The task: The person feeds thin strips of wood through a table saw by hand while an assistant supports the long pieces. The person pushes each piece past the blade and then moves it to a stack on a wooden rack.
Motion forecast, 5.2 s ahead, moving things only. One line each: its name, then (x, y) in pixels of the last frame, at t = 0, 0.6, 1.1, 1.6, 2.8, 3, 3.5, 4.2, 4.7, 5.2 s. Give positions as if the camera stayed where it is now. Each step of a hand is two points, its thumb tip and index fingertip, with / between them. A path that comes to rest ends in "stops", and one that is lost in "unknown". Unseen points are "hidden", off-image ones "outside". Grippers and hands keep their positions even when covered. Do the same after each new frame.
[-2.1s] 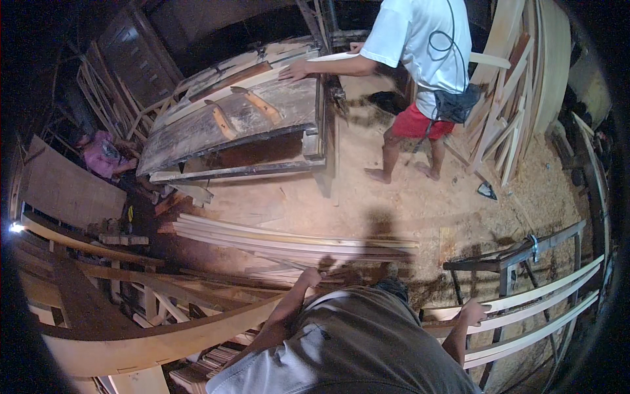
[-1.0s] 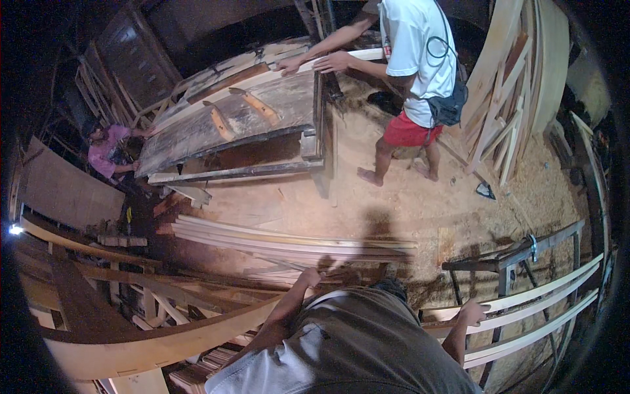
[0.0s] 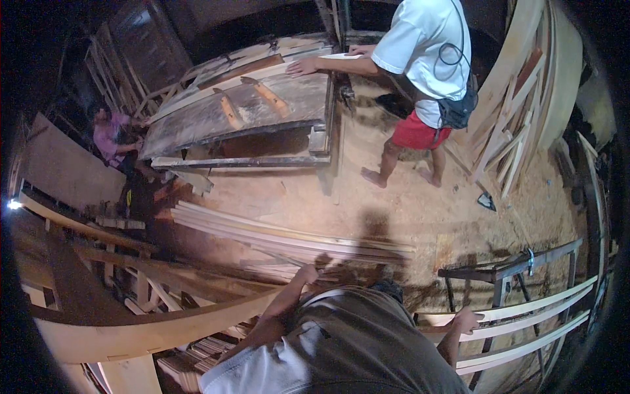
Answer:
left hand: (321, 274)/(315, 273) (323, 271)/(317, 272) (323, 273)/(318, 273) (322, 276)/(317, 272) (309, 89)/(312, 94) (316, 79)/(312, 82) (310, 77)/(305, 76) (311, 80)/(304, 77) (309, 79)/(302, 76) (251, 92)/(246, 96)
right hand: (472, 310)/(484, 315) (472, 312)/(484, 317) (472, 311)/(484, 317) (472, 311)/(483, 317) (432, 263)/(435, 264) (438, 237)/(438, 241) (417, 218)/(417, 223) (424, 207)/(422, 212) (419, 215)/(419, 221) (424, 213)/(421, 219)

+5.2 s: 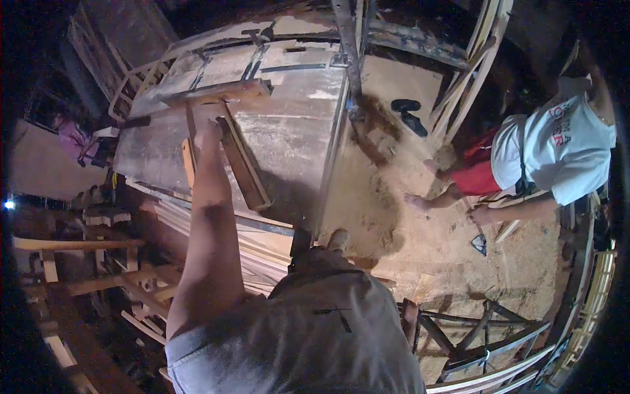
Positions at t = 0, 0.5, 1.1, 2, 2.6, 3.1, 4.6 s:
long pale wooden strip: (500, 373) (500, 373) (500, 373) (500, 373) (500, 373) outside outside
left hand: (219, 123)/(214, 124) (219, 128)/(218, 129) (214, 130)/(212, 131) (214, 115)/(210, 114) (326, 213)/(317, 205) (349, 308)/(350, 295) (320, 303)/(312, 301)
right hand: (405, 300)/(401, 302) (402, 309)/(400, 311) (405, 314)/(403, 314) (394, 318)/(393, 317) (411, 331)/(409, 331) (421, 387)/(427, 391) (428, 384)/(431, 388)

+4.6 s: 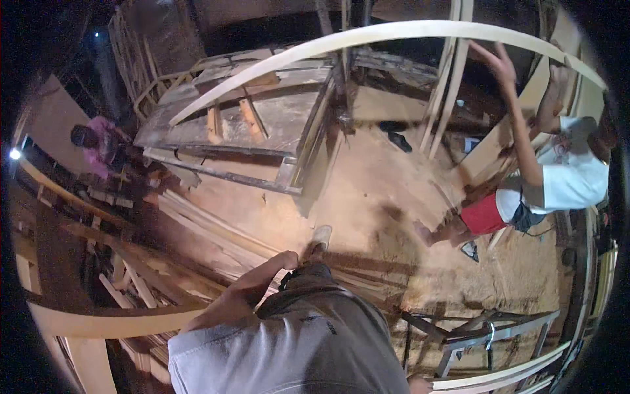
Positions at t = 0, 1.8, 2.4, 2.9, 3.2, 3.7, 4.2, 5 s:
left hand: (300, 264)/(293, 264) (299, 276)/(296, 273) (307, 274)/(302, 272) (304, 270)/(300, 268) (305, 270)/(300, 267) (307, 270)/(303, 266) (304, 241)/(296, 229) (298, 178)/(294, 177)

